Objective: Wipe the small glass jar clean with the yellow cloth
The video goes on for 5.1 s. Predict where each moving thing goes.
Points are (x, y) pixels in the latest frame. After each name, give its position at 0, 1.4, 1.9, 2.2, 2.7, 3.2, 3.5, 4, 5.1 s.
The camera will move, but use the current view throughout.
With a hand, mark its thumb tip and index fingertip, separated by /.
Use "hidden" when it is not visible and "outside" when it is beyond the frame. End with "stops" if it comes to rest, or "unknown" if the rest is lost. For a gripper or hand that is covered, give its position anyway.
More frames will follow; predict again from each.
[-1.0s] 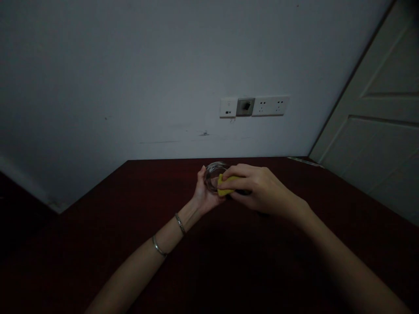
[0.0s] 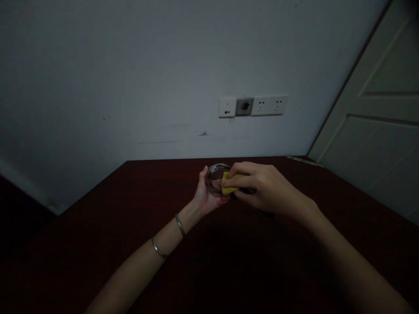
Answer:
small clear glass jar: (218, 179) (218, 177) (218, 180) (224, 189) (219, 183) (221, 195) (225, 200) (225, 202) (226, 203)
yellow cloth with black edging: (230, 182) (224, 184) (232, 183) (229, 180) (247, 171) (235, 181) (233, 184) stops
left hand: (209, 166)/(227, 176) (211, 168)/(228, 175) (208, 167)/(229, 176) (217, 170)/(235, 178) (221, 189)/(222, 174) (226, 214)/(226, 188) (228, 219)/(229, 192) (227, 221)/(228, 193) (228, 222)/(228, 196)
right hand: (234, 189)/(222, 189) (227, 193)/(216, 190) (233, 192)/(223, 191) (230, 183)/(220, 180) (247, 170)/(241, 168) (232, 180)/(232, 167) (230, 186)/(228, 172) (231, 180)/(230, 170) (234, 182)/(231, 174)

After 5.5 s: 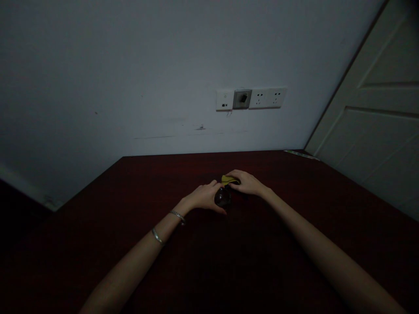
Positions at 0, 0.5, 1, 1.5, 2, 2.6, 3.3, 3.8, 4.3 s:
yellow cloth with black edging: (230, 181) (231, 182) (229, 181) (226, 182) (227, 188) (238, 209) (212, 222) (233, 223) (223, 199)
left hand: (225, 216)/(225, 192) (225, 217)/(224, 193) (223, 220)/(223, 181) (221, 219)/(217, 192) (223, 211)/(217, 192) (224, 212)/(217, 196) (193, 198)/(196, 183) (195, 190)/(200, 187) (219, 197)/(220, 186)
right hand: (230, 185)/(225, 177) (231, 187)/(225, 178) (234, 186)/(225, 177) (227, 178)/(220, 177) (222, 179)/(217, 184) (237, 208)/(231, 194) (217, 235)/(206, 229) (244, 237)/(225, 225) (236, 206)/(233, 188)

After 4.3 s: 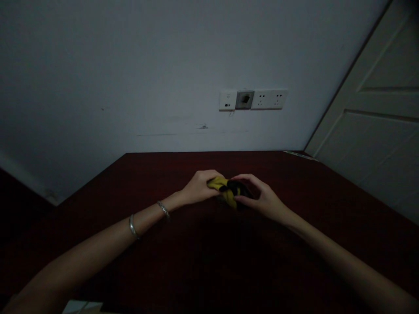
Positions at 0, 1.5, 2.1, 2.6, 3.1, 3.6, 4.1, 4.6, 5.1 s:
small clear glass jar: hidden (222, 194) (223, 194) (222, 194) (222, 194) (222, 194) (223, 195) (223, 194) (238, 187)
yellow cloth with black edging: (225, 190) (204, 193) (205, 215) (206, 193) (207, 176) stops
left hand: (222, 188)/(223, 178) (211, 202)/(210, 198) (201, 217)/(205, 208) unknown
right hand: (237, 196)/(235, 179) (224, 207)/(230, 180) (224, 207)/(227, 181) (224, 211)/(228, 180) (230, 208)/(232, 181) (231, 207)/(228, 186) (228, 208)/(226, 188) (227, 208)/(226, 189) (243, 199)/(241, 182)

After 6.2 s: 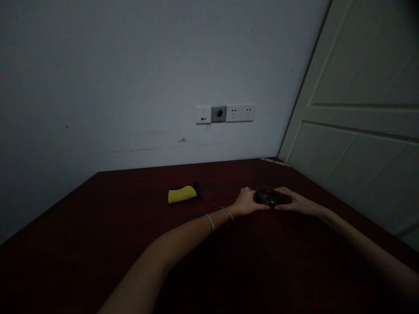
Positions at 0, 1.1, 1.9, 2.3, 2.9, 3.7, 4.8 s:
small clear glass jar: (266, 197) (265, 199) (265, 201) (265, 201) (265, 201) (265, 201) (230, 189)
right hand: (276, 208)/(268, 193) (275, 211)/(266, 192) (213, 214)/(205, 205) (203, 217)/(197, 208) (204, 217)/(198, 207) (279, 201)/(278, 180) (232, 201)/(237, 173)

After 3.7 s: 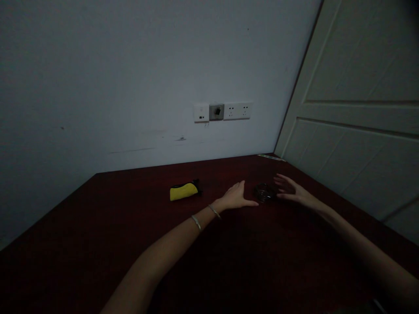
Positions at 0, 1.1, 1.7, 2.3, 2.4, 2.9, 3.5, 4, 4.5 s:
small clear glass jar: (264, 194) (230, 185) (147, 201) (148, 205) (148, 206) (146, 207) stops
left hand: (259, 207)/(245, 181) (233, 201)/(225, 168) (143, 219)/(148, 181) (145, 220)/(152, 187) (145, 221)/(152, 187) (144, 222)/(152, 188) (138, 223)/(146, 188) (150, 187)/(157, 171) (173, 196)/(176, 201)
right hand: (277, 194)/(275, 175) (234, 195)/(237, 169) (147, 214)/(154, 183) (148, 218)/(155, 189) (148, 219)/(155, 189) (147, 218)/(154, 190) (166, 207)/(158, 193) (176, 199)/(173, 187) (177, 206)/(178, 195)

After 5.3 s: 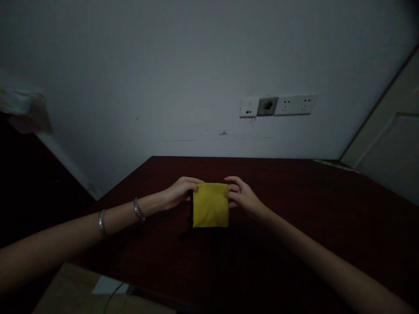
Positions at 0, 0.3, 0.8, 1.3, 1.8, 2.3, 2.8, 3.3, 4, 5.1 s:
yellow cloth with black edging: (210, 206) (208, 214) (203, 216) (186, 219) (188, 218) (189, 225) (189, 222) (187, 218) stops
left hand: (199, 194)/(209, 188) (196, 201)/(205, 196) (201, 199)/(205, 199) (165, 206)/(166, 207) (160, 225)/(166, 221) (160, 226)/(166, 231) (181, 219)/(180, 202) (191, 200)/(198, 197) (257, 187)/(254, 181) (257, 189)/(255, 181)
right hand: (224, 195)/(225, 182) (223, 203)/(218, 191) (196, 206)/(203, 199) (213, 212)/(209, 199) (206, 235)/(204, 230) (206, 249)/(204, 242) (203, 250)/(195, 222) (228, 200)/(223, 198) (264, 188)/(264, 181) (264, 188)/(263, 181)

